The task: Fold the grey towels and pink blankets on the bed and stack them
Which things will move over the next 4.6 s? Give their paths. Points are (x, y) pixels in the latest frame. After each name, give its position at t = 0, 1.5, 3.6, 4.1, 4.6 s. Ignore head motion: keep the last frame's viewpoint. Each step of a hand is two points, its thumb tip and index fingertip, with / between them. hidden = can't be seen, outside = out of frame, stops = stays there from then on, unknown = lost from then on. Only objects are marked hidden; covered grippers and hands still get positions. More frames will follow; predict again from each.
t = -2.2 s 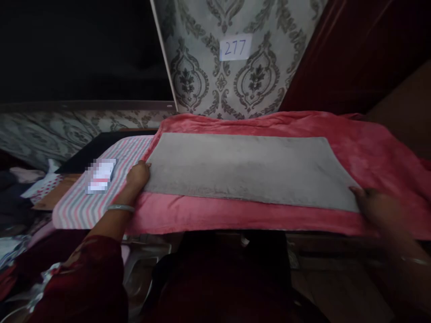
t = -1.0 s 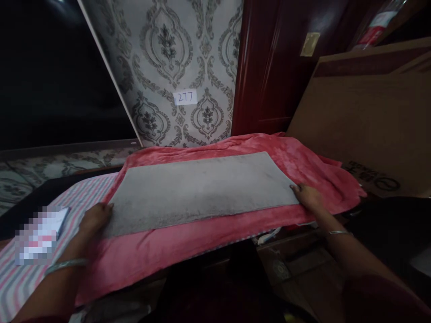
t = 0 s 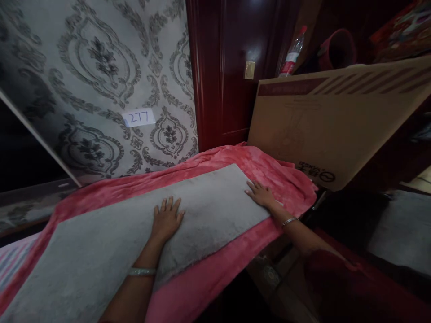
grey towel: (158, 231) (158, 231) (188, 223) (184, 226) (179, 231)
left hand: (181, 212)/(179, 200) (89, 226)/(84, 220) unknown
right hand: (244, 190)/(246, 182) (230, 176)/(230, 171) (268, 199)/(266, 196) unknown

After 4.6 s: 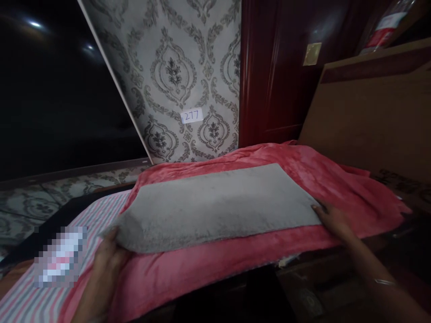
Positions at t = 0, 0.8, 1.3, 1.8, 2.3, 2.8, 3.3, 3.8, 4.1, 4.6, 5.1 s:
grey towel: (213, 207) (241, 201) (243, 198) (246, 200) (245, 200) (248, 199) (249, 197) (244, 195) stops
left hand: (122, 223)/(126, 214) (234, 218)/(238, 210) (241, 229)/(244, 221) (216, 173)/(219, 174) (220, 167)/(219, 168) (226, 171)/(226, 172) (225, 169)/(226, 168) (230, 178)/(228, 172) (229, 178)/(227, 171) (235, 188)/(233, 178) (237, 197)/(237, 187)
right hand: (313, 203)/(314, 200) (312, 203)/(313, 195) (241, 205)/(237, 199) (238, 215)/(237, 199) (239, 214)/(233, 206) (247, 218)/(241, 212) (250, 217)/(243, 210) (223, 229)/(219, 209) (225, 230)/(219, 211) (225, 227)/(221, 210) (271, 205)/(265, 195)

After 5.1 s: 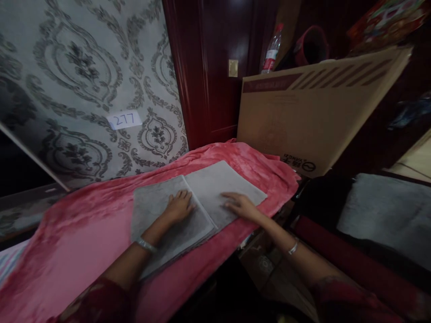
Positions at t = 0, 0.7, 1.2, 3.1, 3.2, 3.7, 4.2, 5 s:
grey towel: (195, 205) (190, 208) (186, 211) (172, 219) (172, 218) (169, 219) (166, 223) (170, 221)
left hand: (193, 205)/(192, 194) (207, 237)/(203, 216) (195, 221)/(197, 210) unknown

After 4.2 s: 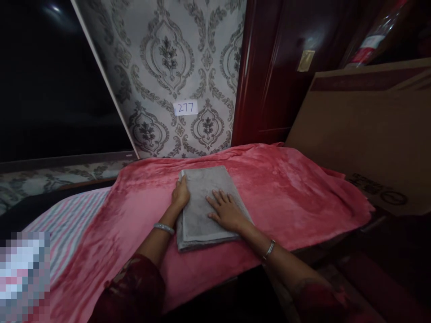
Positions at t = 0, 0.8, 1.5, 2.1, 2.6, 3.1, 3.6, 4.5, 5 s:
grey towel: (209, 204) (214, 203) (214, 203) (214, 203) (214, 203) (214, 203) (213, 203) (207, 208) (207, 216)
left hand: (186, 188)/(185, 176) (199, 185)/(201, 177) (225, 179)/(228, 173) (226, 182)/(228, 175) (199, 185)/(200, 176) (189, 184)/(194, 179) (181, 189)/(189, 185) (179, 165)/(177, 165) unknown
right hand: (208, 212)/(207, 195) (193, 252)/(183, 228) (217, 216)/(211, 199) (225, 255)/(212, 228) (188, 259)/(179, 231) (212, 249)/(196, 233) (206, 239)/(191, 229) unknown

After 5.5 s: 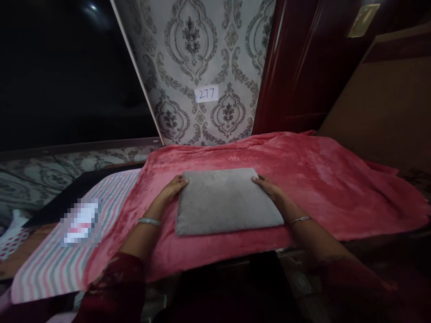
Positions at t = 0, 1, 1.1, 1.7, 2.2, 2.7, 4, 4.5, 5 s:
grey towel: (225, 199) (215, 195) stops
right hand: (250, 179)/(249, 177) (247, 181)/(249, 175) (249, 182)/(250, 176) (218, 173)/(216, 164) (227, 174)/(230, 167) (233, 178)/(237, 168) (187, 184)/(185, 174) (241, 176)/(244, 170) (198, 207)/(197, 192)

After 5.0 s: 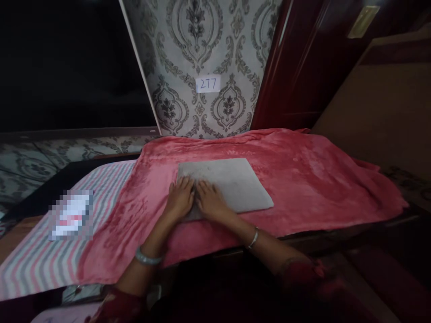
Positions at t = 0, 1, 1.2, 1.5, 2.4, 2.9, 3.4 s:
grey towel: (221, 186) (220, 187) (221, 187) (217, 190) (212, 203) (210, 202) (217, 191)
left hand: (191, 191)/(193, 179) (185, 189)/(179, 180) (192, 190)/(189, 178) (171, 177)/(168, 168) (172, 232)/(174, 226) (191, 215)/(186, 206) (179, 174)/(182, 172)
right hand: (198, 198)/(197, 184) (255, 184)/(254, 179) unknown

